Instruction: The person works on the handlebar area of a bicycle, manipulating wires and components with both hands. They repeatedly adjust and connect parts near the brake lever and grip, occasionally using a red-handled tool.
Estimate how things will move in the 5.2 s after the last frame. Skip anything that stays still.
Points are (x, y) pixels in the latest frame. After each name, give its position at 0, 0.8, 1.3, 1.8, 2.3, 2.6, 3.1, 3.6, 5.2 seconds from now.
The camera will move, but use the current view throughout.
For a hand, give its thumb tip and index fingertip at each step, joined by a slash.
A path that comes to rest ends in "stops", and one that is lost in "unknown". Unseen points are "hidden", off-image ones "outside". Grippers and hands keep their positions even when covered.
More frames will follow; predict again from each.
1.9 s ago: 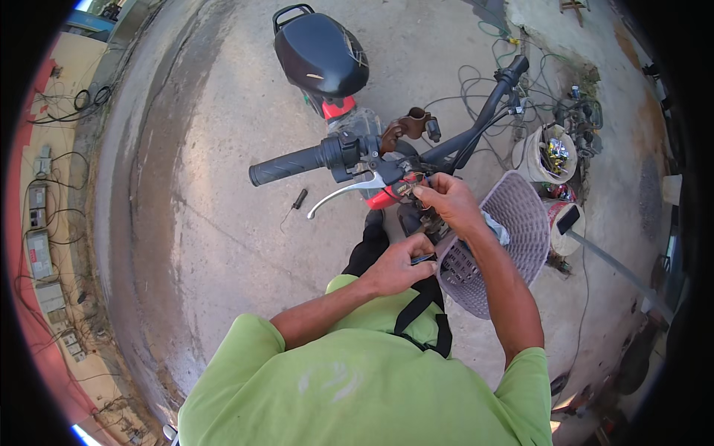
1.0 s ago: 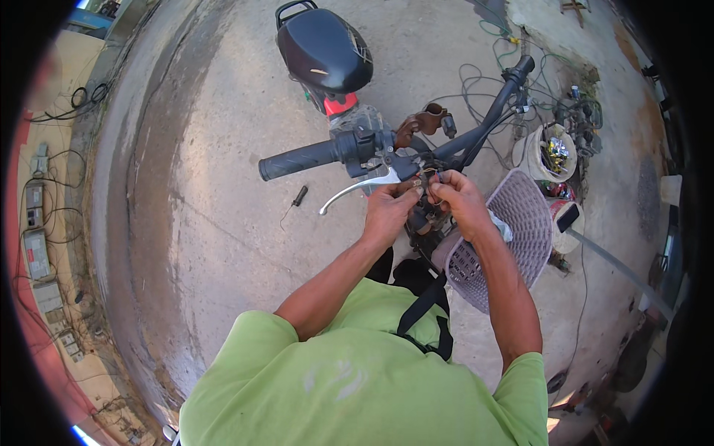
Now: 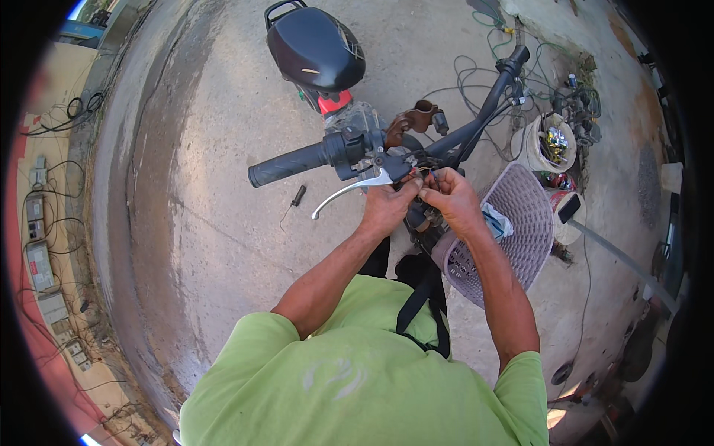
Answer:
black electrical tape roll: hidden hidden hidden hidden hidden hidden hidden (406, 211) (443, 223)
left hand: (415, 180)/(418, 179) (416, 185)/(417, 175) (418, 185)/(419, 177) (414, 179)/(416, 173) (416, 174)/(419, 174) (417, 170)/(420, 171) (418, 178)/(419, 174) (387, 190)/(409, 182) (437, 216)/(436, 195)
right hand: (421, 190)/(427, 182) (424, 187)/(428, 178) (424, 187)/(430, 177) (430, 187)/(437, 168) (429, 185)/(432, 174) (430, 177)/(433, 171) (431, 181)/(434, 174) (433, 189)/(434, 171) (441, 238)/(445, 215)

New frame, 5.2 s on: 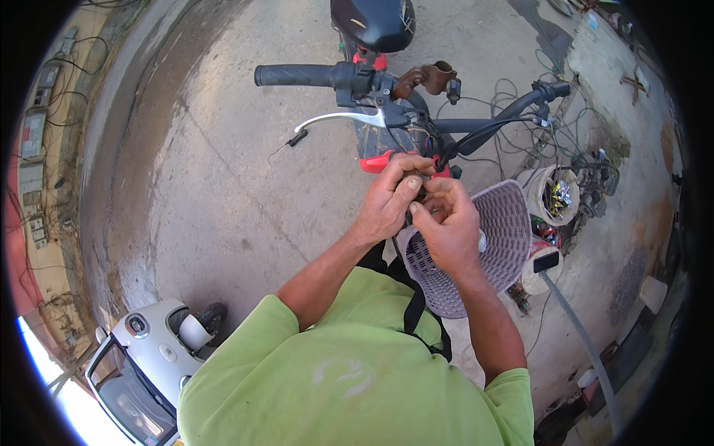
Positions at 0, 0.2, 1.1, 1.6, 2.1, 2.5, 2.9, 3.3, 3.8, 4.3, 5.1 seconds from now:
black electrical tape roll: (421, 192) (421, 186) (420, 202) (414, 206) (390, 177) hidden hidden hidden (399, 156) (402, 153) (404, 159)
left hand: (417, 180)/(425, 163) (408, 189)/(417, 171) (412, 214)/(414, 212) (408, 204)/(412, 201) (399, 161)/(400, 160) (404, 142)/(407, 141) (408, 147)/(411, 143) (408, 150)/(411, 145) (410, 152)/(410, 149) (415, 149)/(415, 147) (394, 149)/(402, 145)
right hand: (413, 205)/(426, 186) (420, 203)/(436, 185) (435, 207)/(441, 205) (419, 205)/(423, 208) (426, 163)/(425, 162) (425, 149)/(429, 143) (424, 149)/(427, 142) (422, 153)/(424, 139) (425, 151)/(424, 144) stops

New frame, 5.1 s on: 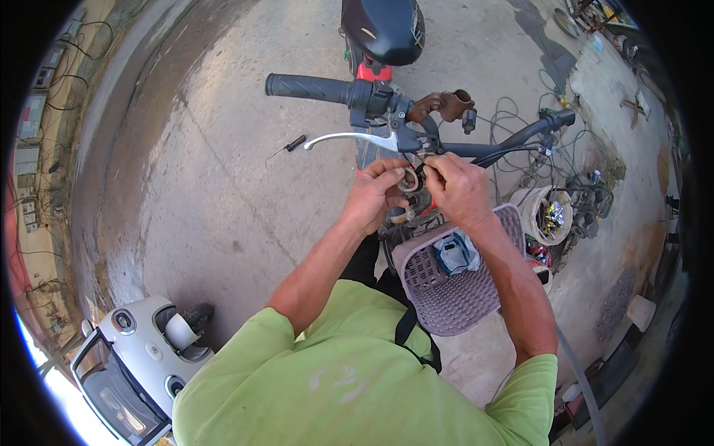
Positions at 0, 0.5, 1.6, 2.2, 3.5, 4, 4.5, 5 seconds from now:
black electrical tape roll: (409, 181) (412, 182) (417, 187) (432, 185) (440, 171) (447, 178) (451, 174) (444, 170)
left hand: (400, 170)/(408, 165) (406, 169)/(412, 167) (403, 174)/(408, 173) (424, 173)/(427, 164) (421, 169)/(422, 168) (417, 168)/(417, 168) (428, 173)/(420, 172) (419, 166)/(416, 169)
right hand: (429, 171)/(430, 163) (428, 173)/(431, 166) (425, 189)/(430, 171) (437, 180)/(438, 173) (443, 166)/(445, 166) (449, 177)/(451, 170) (454, 170)/(453, 164) (449, 167)/(451, 158)

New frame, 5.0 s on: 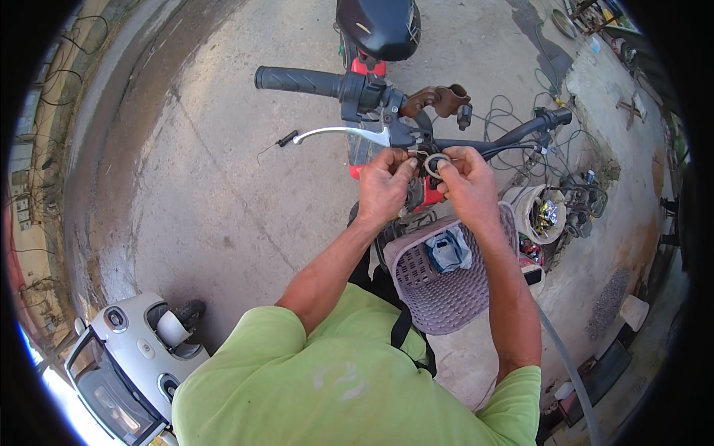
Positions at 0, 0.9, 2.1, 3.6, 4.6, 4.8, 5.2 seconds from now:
black electrical tape roll: (437, 166) (435, 184) (447, 181) hidden hidden (438, 183) (437, 187)
left hand: (411, 161)/(408, 165) (414, 164)/(408, 168) (422, 173)/(414, 168) (420, 164)/(410, 162) (402, 176)/(398, 152) (398, 154)/(402, 152) (408, 155)/(409, 154)
right hand: (442, 163)/(444, 155) (445, 178)/(437, 173) (443, 182)/(444, 167) (436, 204)/(427, 196) (416, 177)/(417, 163) (426, 173)/(430, 163) (423, 162)/(417, 169)

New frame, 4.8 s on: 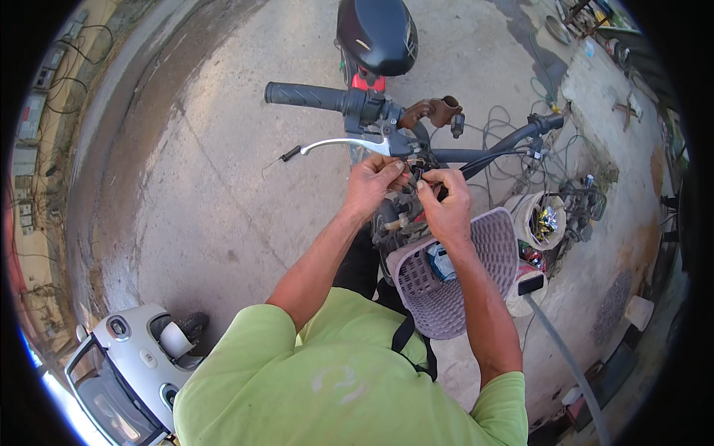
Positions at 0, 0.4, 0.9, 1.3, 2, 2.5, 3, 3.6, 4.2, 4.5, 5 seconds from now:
left hand: (398, 165)/(401, 163) (407, 165)/(408, 165) (406, 171)/(409, 169) (409, 176)/(409, 172) (406, 183)/(408, 181) (404, 183)/(403, 183) (407, 183)/(404, 184) (412, 186)/(410, 182) (410, 175)/(409, 172) (410, 174)/(409, 174) (401, 178)/(405, 175)

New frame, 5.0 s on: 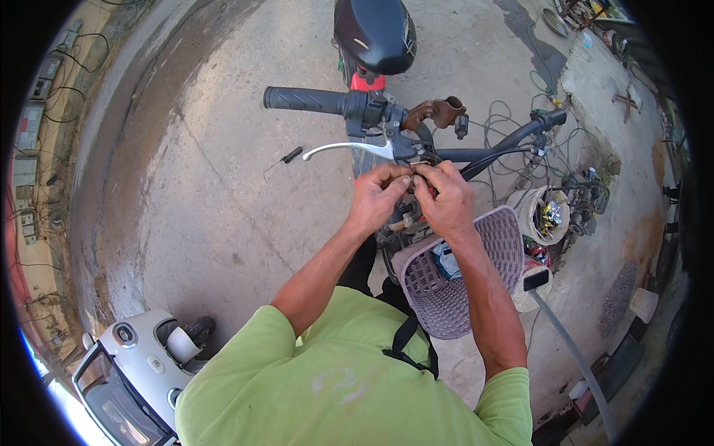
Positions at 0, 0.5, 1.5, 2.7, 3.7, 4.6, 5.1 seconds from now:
left hand: (405, 179)/(410, 176) (402, 175)/(405, 170) (417, 172)/(409, 182) (411, 168)/(406, 179) (418, 172)/(410, 190) (417, 162)/(413, 167) (400, 190)/(396, 191)
right hand: (419, 181)/(421, 169) (419, 179)/(422, 172) (424, 190)/(427, 173) (445, 217)/(444, 206) (446, 235)/(445, 226) (440, 310)/(440, 298) (447, 293)/(441, 279)

